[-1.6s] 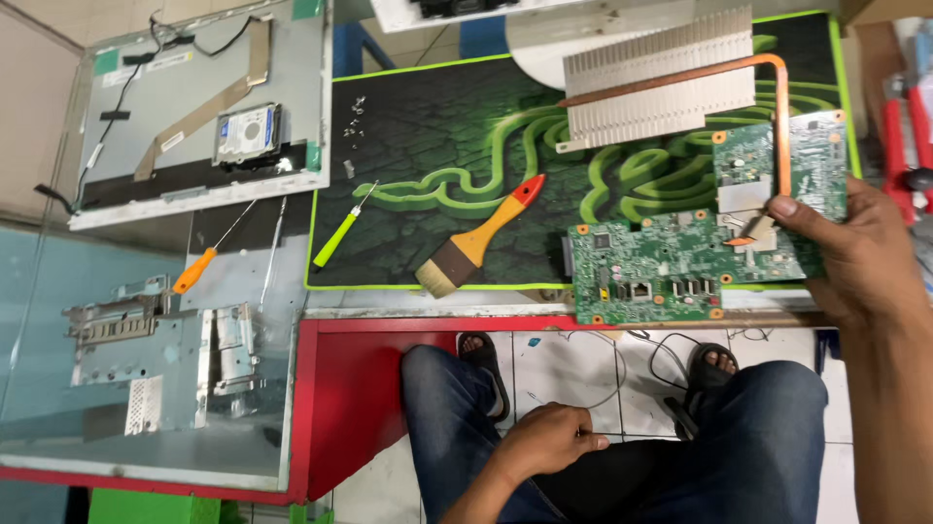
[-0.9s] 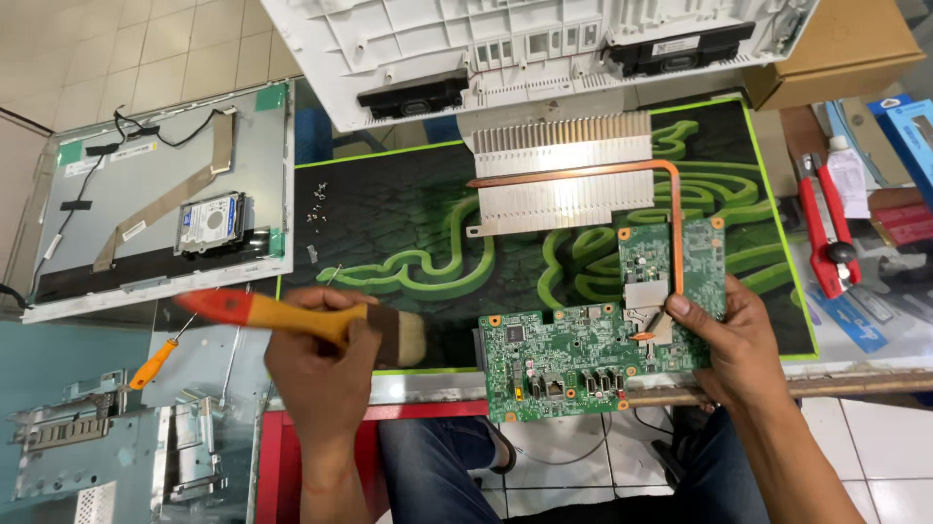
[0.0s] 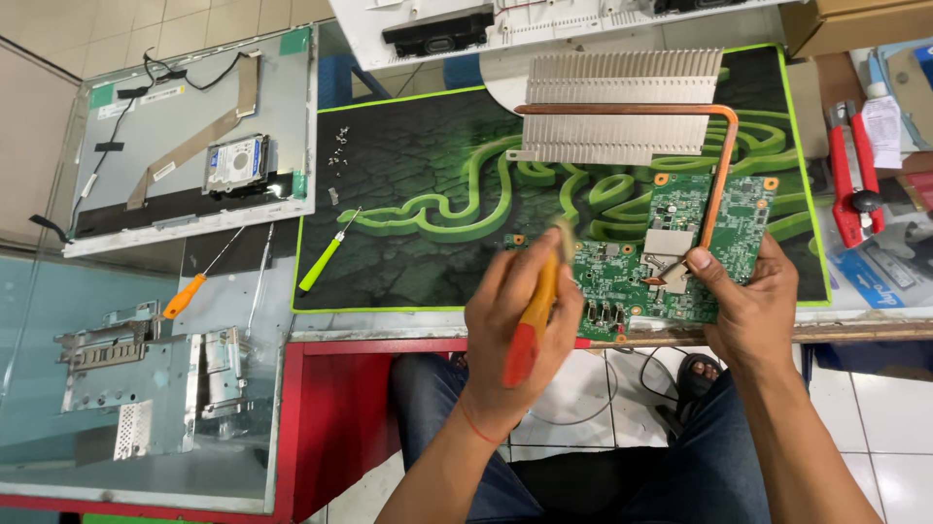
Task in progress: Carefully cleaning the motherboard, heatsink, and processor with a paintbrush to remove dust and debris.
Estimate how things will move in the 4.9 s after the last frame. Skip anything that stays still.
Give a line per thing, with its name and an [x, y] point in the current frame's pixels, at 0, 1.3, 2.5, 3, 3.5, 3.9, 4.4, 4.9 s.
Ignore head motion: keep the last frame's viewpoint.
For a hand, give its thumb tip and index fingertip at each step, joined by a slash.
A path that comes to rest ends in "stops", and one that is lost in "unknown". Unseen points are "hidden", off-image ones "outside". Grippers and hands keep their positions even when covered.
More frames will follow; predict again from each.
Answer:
paintbrush with yellow and red handle: [541, 303] [436, 310] [531, 292] [443, 274] [516, 362] [465, 349] [617, 370] [591, 345]
left hand: [565, 268]/[556, 241] [470, 270]/[459, 245] [530, 269]/[540, 237] [446, 261]/[451, 245] [523, 371]/[528, 315] [465, 314]/[471, 281] [619, 380]/[608, 380] [640, 339]/[648, 307]
right hand: [692, 252]/[711, 231] [699, 240]/[723, 208] [693, 239]/[716, 216] [690, 235]/[718, 212] [689, 236]/[716, 212] [689, 235]/[714, 208] [687, 237]/[714, 214] [852, 243]/[714, 199]

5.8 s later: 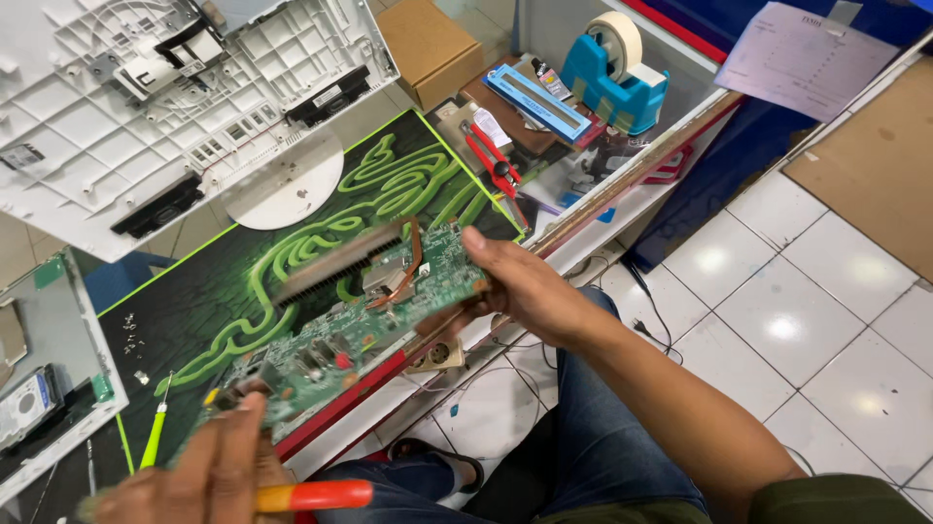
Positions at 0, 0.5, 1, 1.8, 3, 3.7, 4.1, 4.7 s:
paintbrush with yellow and red handle: [262, 499] [216, 340] [444, 459] [395, 432] outside [338, 522] [334, 455] [255, 478]
green motherboard with attached heatsink: [364, 313] [409, 310] [410, 305] [436, 329] [469, 332] [466, 343] [451, 357] [440, 386]
left hand: [303, 452]/[254, 384] [281, 321]/[221, 372] [451, 401]/[446, 383] [396, 390]/[407, 366] [187, 522]/[138, 522] [339, 465]/[315, 444] [327, 415]/[303, 395] [264, 441]/[248, 419]
right hand: [466, 236]/[429, 305] [485, 297]/[454, 285] [481, 277]/[454, 287] [514, 277]/[447, 318] [557, 310]/[483, 293] [551, 314]/[478, 307] [546, 319]/[471, 313] [540, 354]/[456, 338]

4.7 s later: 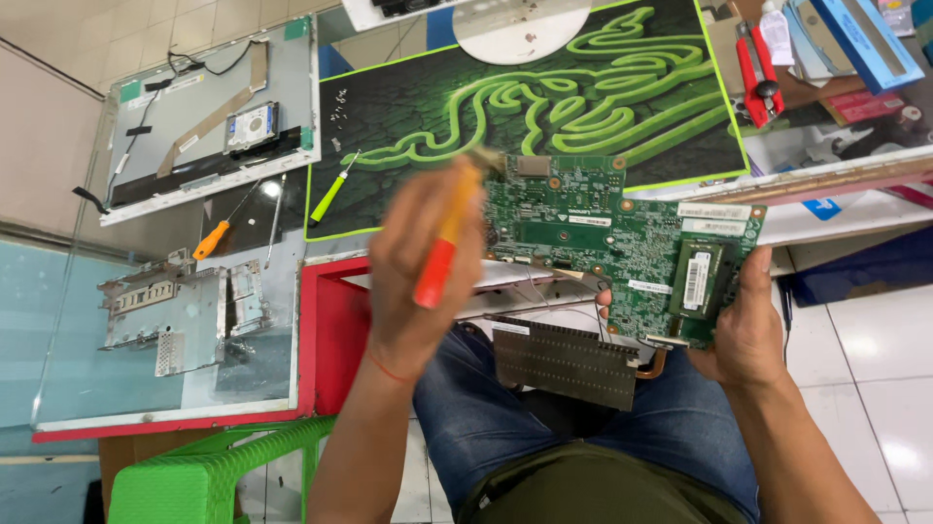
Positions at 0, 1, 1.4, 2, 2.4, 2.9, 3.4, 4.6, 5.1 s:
paintbrush with yellow and red handle: [452, 221] [570, 297] [656, 356] [270, 438] [334, 380] [398, 396] [487, 414] [296, 296] [353, 236]
green motherboard with attached heatsink: [612, 247] [588, 233] [601, 238] [659, 318] [646, 330] [756, 204] [746, 225] [533, 225] [602, 255]
left hand: [471, 196]/[471, 169] [614, 277]/[610, 233] [684, 333]/[681, 302] [326, 385]/[321, 330] [380, 307]/[364, 259] [453, 351]/[445, 314] [522, 370]/[528, 332] [321, 260]/[303, 246] [366, 206]/[374, 178]
right hand: [761, 252]/[643, 217] [780, 247]/[656, 223] [780, 265]/[685, 301] [720, 386]/[693, 331] [706, 388]/[665, 338] [824, 277]/[793, 197] [851, 285]/[779, 208] [581, 264]/[555, 256] [677, 294]/[645, 240]

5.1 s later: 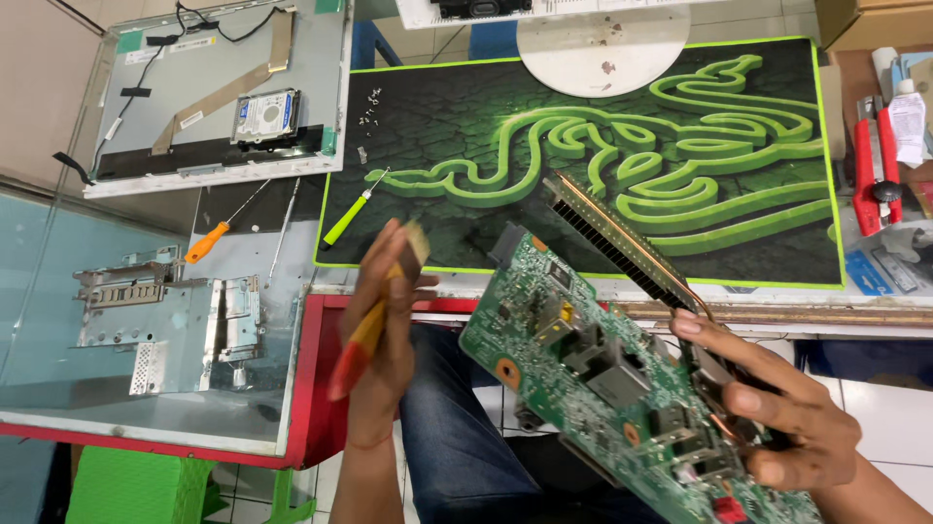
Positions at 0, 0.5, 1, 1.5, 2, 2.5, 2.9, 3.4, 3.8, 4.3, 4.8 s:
paintbrush with yellow and red handle: [375, 313] [465, 291] [456, 304] [449, 329] [454, 332] [437, 261] [493, 231] [505, 239] [430, 370] [629, 435] [638, 506]
green motherboard with attached heatsink: [671, 393] [680, 403] [673, 407] [698, 407] [718, 342] [644, 234] [669, 250] [712, 260] [700, 328] [713, 416] [690, 396]
left hand: [396, 281]/[408, 241] [498, 260]/[528, 261] [482, 268]/[505, 260] [457, 355]/[506, 276] [488, 304]/[507, 283] [500, 225]/[463, 276] [519, 199]/[529, 186] [519, 188]/[563, 227] [482, 306]/[414, 212] [677, 367]/[716, 355] [685, 436]/[706, 414]
right hand: [759, 469]/[737, 403] [788, 423]/[747, 394] [816, 412]/[719, 357] [839, 382]/[744, 339] [806, 368]/[858, 323] [706, 233]/[695, 240] [795, 195]/[719, 197] [716, 263]/[722, 254] [757, 264]/[797, 273] [706, 303]/[718, 279] [701, 340]/[698, 295]

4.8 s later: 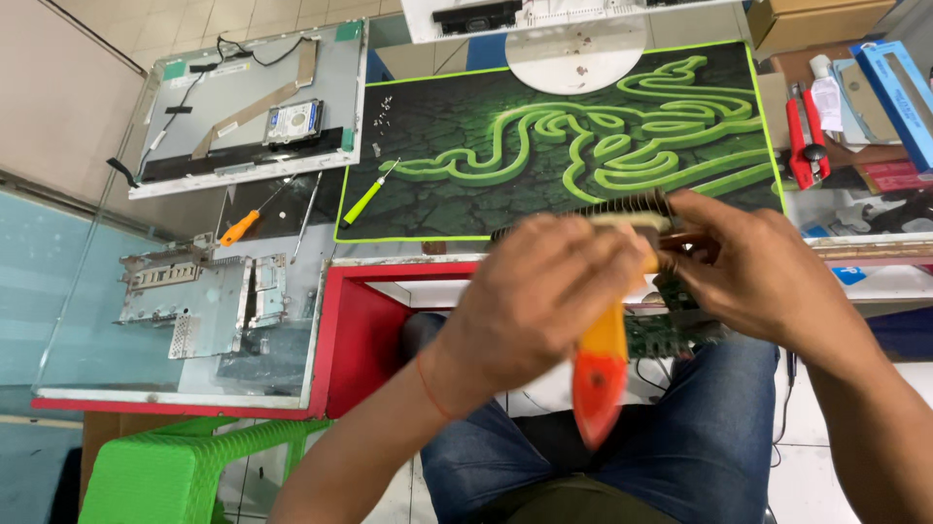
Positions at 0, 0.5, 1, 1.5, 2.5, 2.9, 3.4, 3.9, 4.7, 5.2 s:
paintbrush with yellow and red handle: [605, 317] [597, 289] [348, 260] [347, 253] [446, 178] stops
green motherboard with attached heatsink: [663, 306] [667, 317] [669, 225] [672, 210] [650, 217] [623, 215] stops
lime green screwdriver: [369, 195] [369, 195] [369, 195] [369, 195] [369, 195] [377, 173] [373, 176] [345, 156] [533, 123] [659, 156]
left hand: [637, 266]/[650, 243] [627, 284]/[622, 213] [410, 222]/[400, 202] [402, 225]/[395, 209] [404, 179]/[386, 173] [375, 196]/[372, 194] [390, 190]/[388, 189] [369, 190]/[369, 192] [497, 168]/[505, 162] [632, 170]/[626, 171]
right hand: [669, 259]/[664, 222] [660, 275]/[657, 225] [749, 315]/[731, 282] [750, 293]/[743, 275] [687, 127]/[736, 120] [663, 128]/[694, 103] [434, 175]/[424, 140] [400, 146]/[399, 137] [645, 196]/[641, 165] [638, 201]/[640, 183]

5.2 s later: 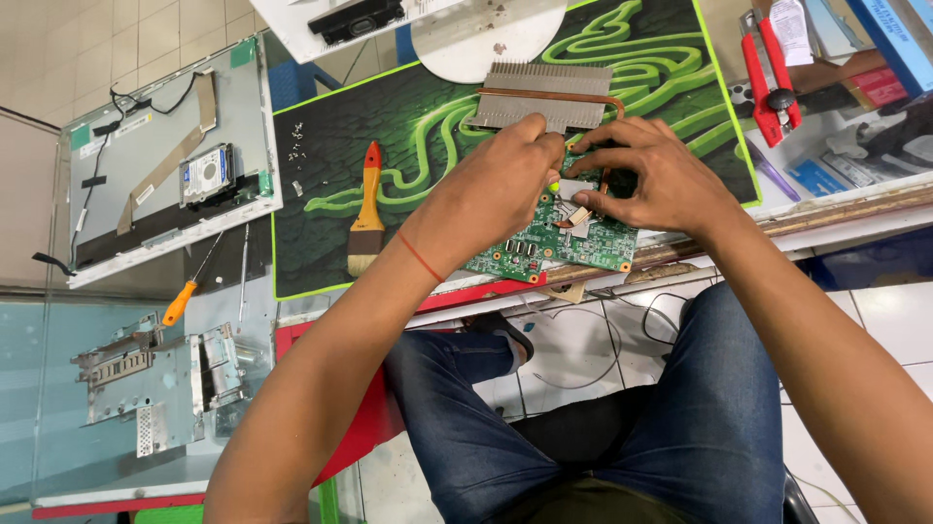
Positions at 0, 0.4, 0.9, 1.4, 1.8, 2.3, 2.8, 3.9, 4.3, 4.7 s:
left hand: [554, 171]/[548, 173] [548, 172]/[544, 171] [552, 176]/[548, 174] [552, 175]/[547, 172] [554, 174]/[550, 172] [547, 182]/[559, 172] [547, 194]/[550, 188] [538, 198]/[540, 220] [533, 181]/[533, 189] [538, 180]/[538, 190]

